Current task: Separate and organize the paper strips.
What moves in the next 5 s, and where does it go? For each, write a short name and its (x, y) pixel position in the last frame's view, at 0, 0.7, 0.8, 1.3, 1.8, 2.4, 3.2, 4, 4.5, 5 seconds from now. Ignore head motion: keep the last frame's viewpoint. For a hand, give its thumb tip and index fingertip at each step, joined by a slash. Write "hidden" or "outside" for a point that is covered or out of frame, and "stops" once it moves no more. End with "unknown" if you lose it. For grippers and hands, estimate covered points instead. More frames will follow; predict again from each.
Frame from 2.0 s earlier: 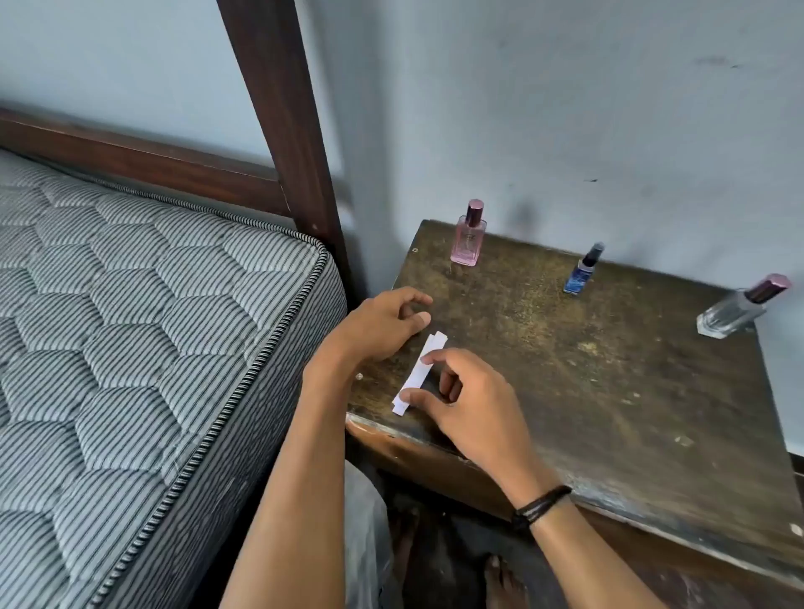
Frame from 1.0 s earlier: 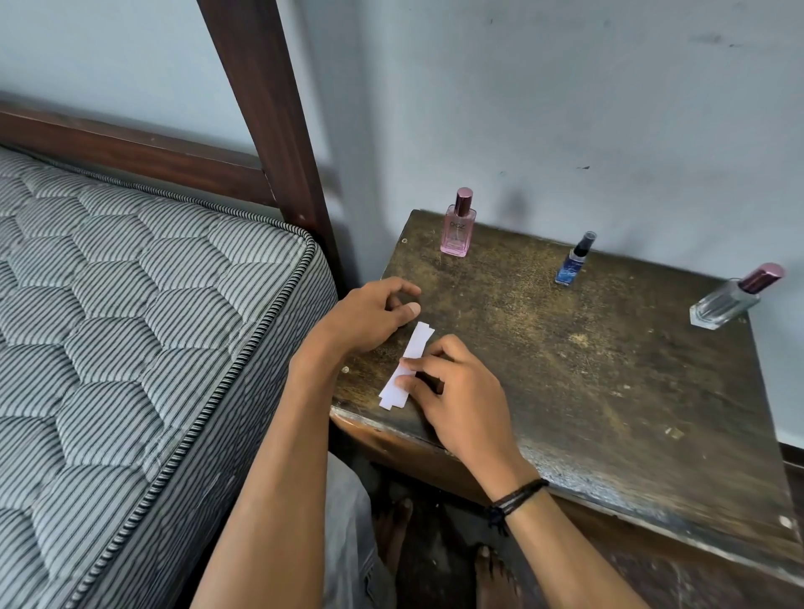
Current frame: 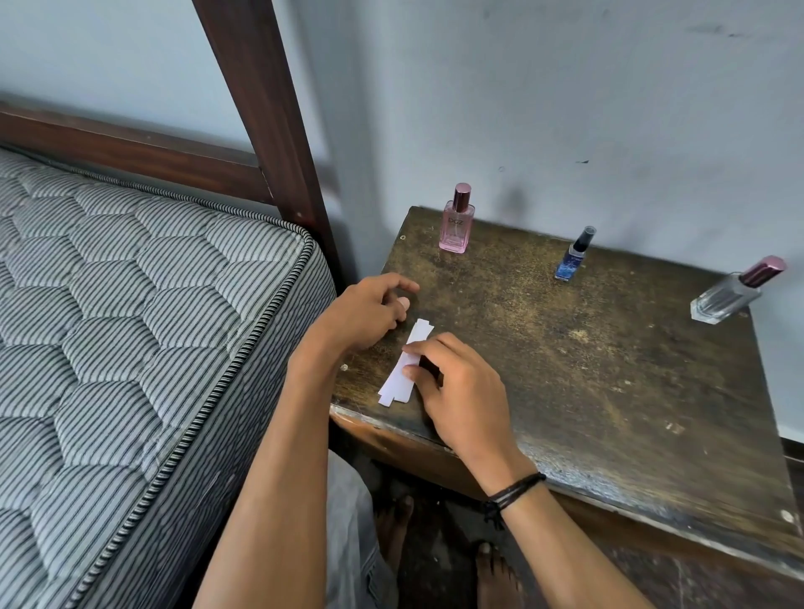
white paper strip: hidden hidden hidden hidden hidden hidden hidden hidden (492, 320) (479, 343)
left hand: (402, 300)/(418, 289) (404, 298)/(414, 286) (404, 298)/(413, 285) (410, 298)/(414, 285) (406, 324)/(412, 311) (417, 336)/(416, 316) (415, 339)/(423, 319) (411, 340)/(424, 319) (419, 331)/(423, 314) (456, 334)/(469, 319)
right hand: (410, 366)/(407, 349) (382, 405)/(398, 362) (383, 402)/(397, 365) (400, 375)/(401, 374) (406, 376)/(409, 378) (400, 393)/(394, 386) (396, 391)/(396, 390) (414, 376)/(403, 363) (519, 320)/(514, 308) (466, 382)/(460, 376)

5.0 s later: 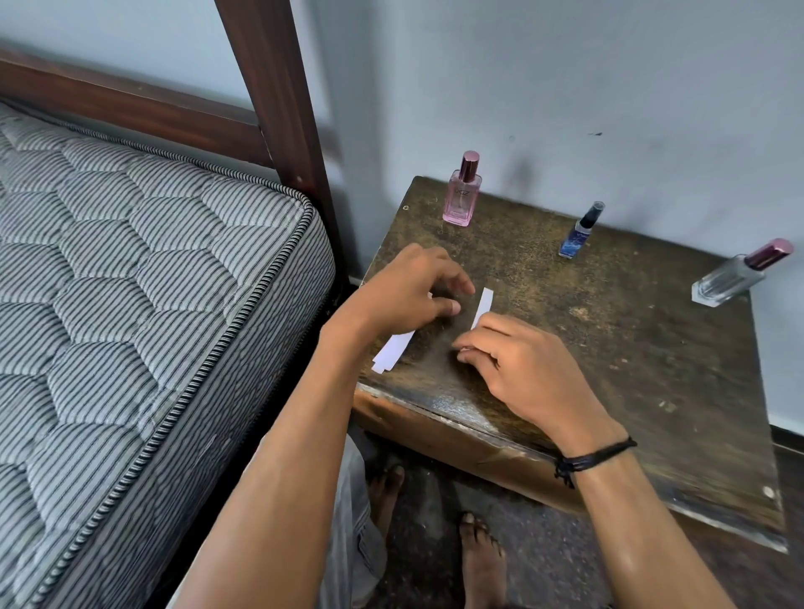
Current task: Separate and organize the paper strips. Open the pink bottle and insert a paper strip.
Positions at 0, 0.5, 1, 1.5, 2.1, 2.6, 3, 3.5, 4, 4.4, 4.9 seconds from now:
white paper strip: (480, 316) (476, 322) (478, 337) (497, 331) stops
pink glass perfume bottle: (461, 200) (461, 200) (461, 200) (461, 200) (466, 191) (479, 207) (493, 279) (502, 295) (500, 294) (510, 293) (580, 265)
metallic pink bottle cap: (469, 166) (469, 166) (469, 166) (469, 166) (469, 166) (479, 166) (497, 227) (501, 240) (491, 228) (458, 194) (531, 294)
left hand: (456, 307)/(470, 292) (480, 315)/(491, 294) (479, 322)/(491, 295) (454, 260)/(459, 239) (493, 194)/(458, 172) (491, 203)/(480, 197) (501, 281)/(500, 260) (498, 257)/(492, 246) (486, 244)/(486, 235) (456, 209)/(453, 198) (525, 313)/(526, 295)
right hand: (465, 354)/(459, 348) (458, 360)/(463, 355) (463, 359)/(463, 348) (508, 318)/(500, 314) (500, 311)/(495, 309) (516, 296)/(513, 287) (494, 306)/(504, 278) (503, 302)/(513, 277) (496, 306)/(508, 271) (509, 306)/(521, 271) (584, 278)/(599, 238)

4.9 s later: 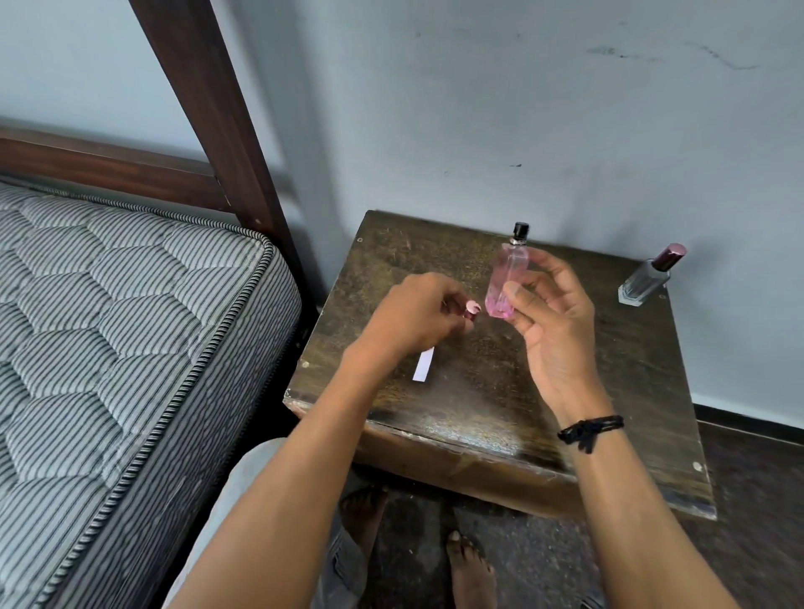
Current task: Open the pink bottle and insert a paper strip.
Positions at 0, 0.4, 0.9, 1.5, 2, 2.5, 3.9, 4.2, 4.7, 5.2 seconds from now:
pink glass perfume bottle: (506, 280) (535, 275) (531, 279) (476, 317) (475, 331) (474, 336) (448, 349) (448, 350) (447, 350) (456, 346)
metallic pink bottle cap: (471, 309) (514, 341) (523, 347) stops
left hand: (471, 326)/(470, 310) (513, 356)/(509, 338) (493, 345)/(498, 319) (427, 350)/(438, 307) (428, 362)/(438, 307) stops
right hand: (507, 291)/(520, 256) (542, 280)/(553, 250) (525, 282)/(549, 252) (477, 311)/(488, 251) (477, 295)/(463, 272) (467, 301)/(455, 279) (432, 348)/(433, 323) (428, 348)/(432, 325) (420, 354)/(434, 331) (434, 347)/(432, 320)

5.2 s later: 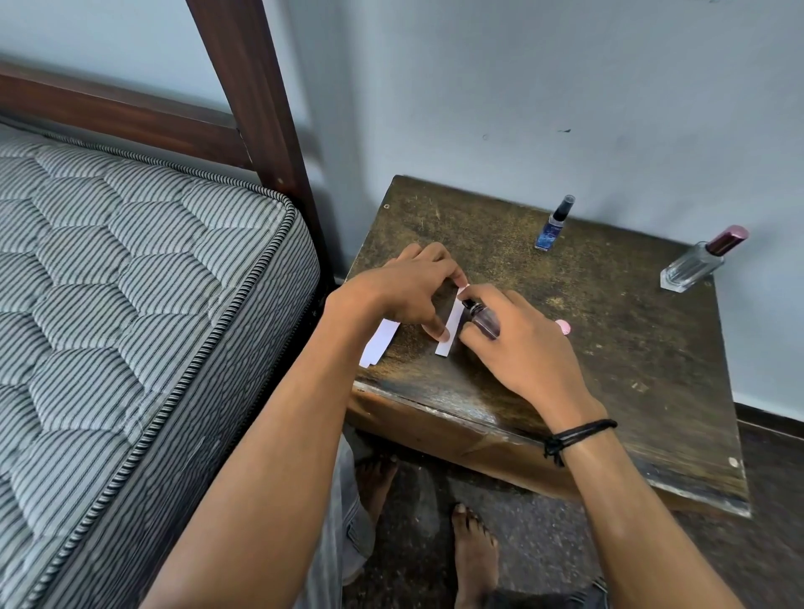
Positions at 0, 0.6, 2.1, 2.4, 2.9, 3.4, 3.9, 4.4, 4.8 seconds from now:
pink glass perfume bottle: (486, 323) (485, 323) (502, 319) (507, 327) (511, 328) (517, 326) stops
metallic pink bottle cap: (563, 326) (563, 326) (563, 326) (563, 326) (563, 326) (563, 326) (560, 328) (570, 285) (556, 285)
left hand: (451, 336)/(466, 281) (447, 335)/(464, 278) (441, 277)/(456, 258) (478, 315)/(494, 280) (491, 328)/(505, 293) (500, 338)/(512, 311) (499, 339)/(505, 314) stops
right hand: (463, 323)/(462, 294) (464, 323)/(460, 289) (493, 315)/(489, 287) (503, 334)/(492, 294) (517, 340)/(515, 283) (575, 316)/(584, 272) (543, 345)/(535, 314) (553, 298)/(567, 265) (541, 303)/(566, 264)

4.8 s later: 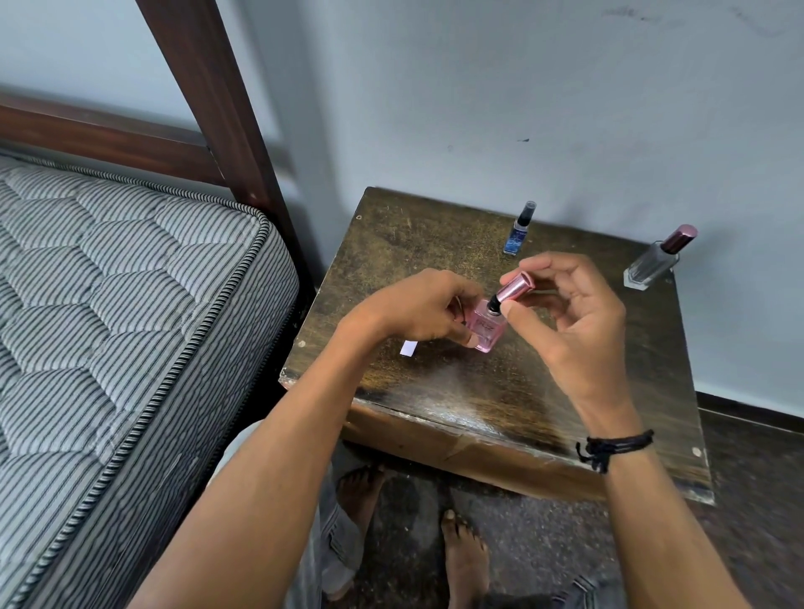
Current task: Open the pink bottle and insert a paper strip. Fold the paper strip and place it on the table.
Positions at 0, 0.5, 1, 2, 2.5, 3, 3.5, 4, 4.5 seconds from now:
white paper strip: (408, 347) (408, 347) (408, 347) (408, 347) (408, 347) (408, 347) (400, 323) (410, 330) (407, 332)
pink glass perfume bottle: (486, 326) (482, 325) (483, 326) (507, 321) stops
metallic pink bottle cap: (515, 288) (502, 300) (499, 304) (530, 293) stops
left hand: (473, 341)/(476, 323) (474, 340)/(469, 321) (473, 340)/(468, 322) (464, 296)/(456, 294) (442, 279)/(428, 274) (422, 274)/(431, 267) (430, 292)/(433, 278) (428, 298)/(429, 283) (437, 304)/(439, 287)
right hand: (503, 305)/(523, 267) (495, 318)/(493, 286) (495, 316)/(491, 289) (514, 322)/(518, 275) (551, 298)/(551, 275) (427, 361)/(426, 363) (406, 369)/(395, 346) (421, 362)/(418, 366) (425, 364)/(422, 367)

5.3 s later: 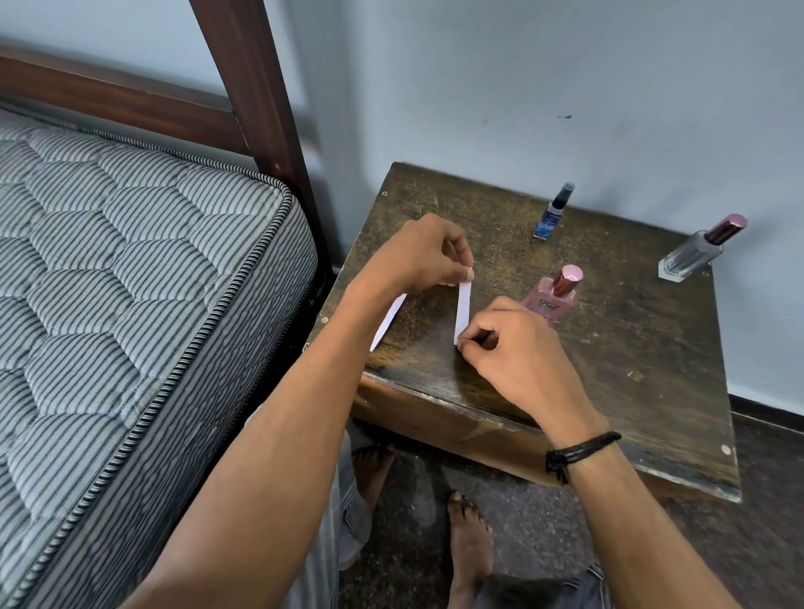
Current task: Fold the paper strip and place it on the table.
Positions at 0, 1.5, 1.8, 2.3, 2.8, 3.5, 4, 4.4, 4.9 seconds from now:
white paper strip: (464, 308) (458, 283) (462, 276) (463, 267) (459, 265) (447, 266) (446, 264) (443, 265) (449, 262)
left hand: (468, 279)/(467, 271) (457, 247)/(459, 236) (453, 246)/(453, 229) (462, 234)/(458, 213) (463, 230)/(459, 208) (447, 231)/(447, 212) (435, 233)/(444, 215) (433, 232)/(443, 214) (438, 226)/(446, 208)
right hand: (461, 343)/(459, 348) (459, 320)/(455, 322) (467, 313)/(465, 314) (462, 313)/(466, 301) (459, 308)/(461, 299) (449, 311)/(450, 300) (453, 310)/(445, 302) (448, 309)/(446, 303) (455, 305)/(451, 297)

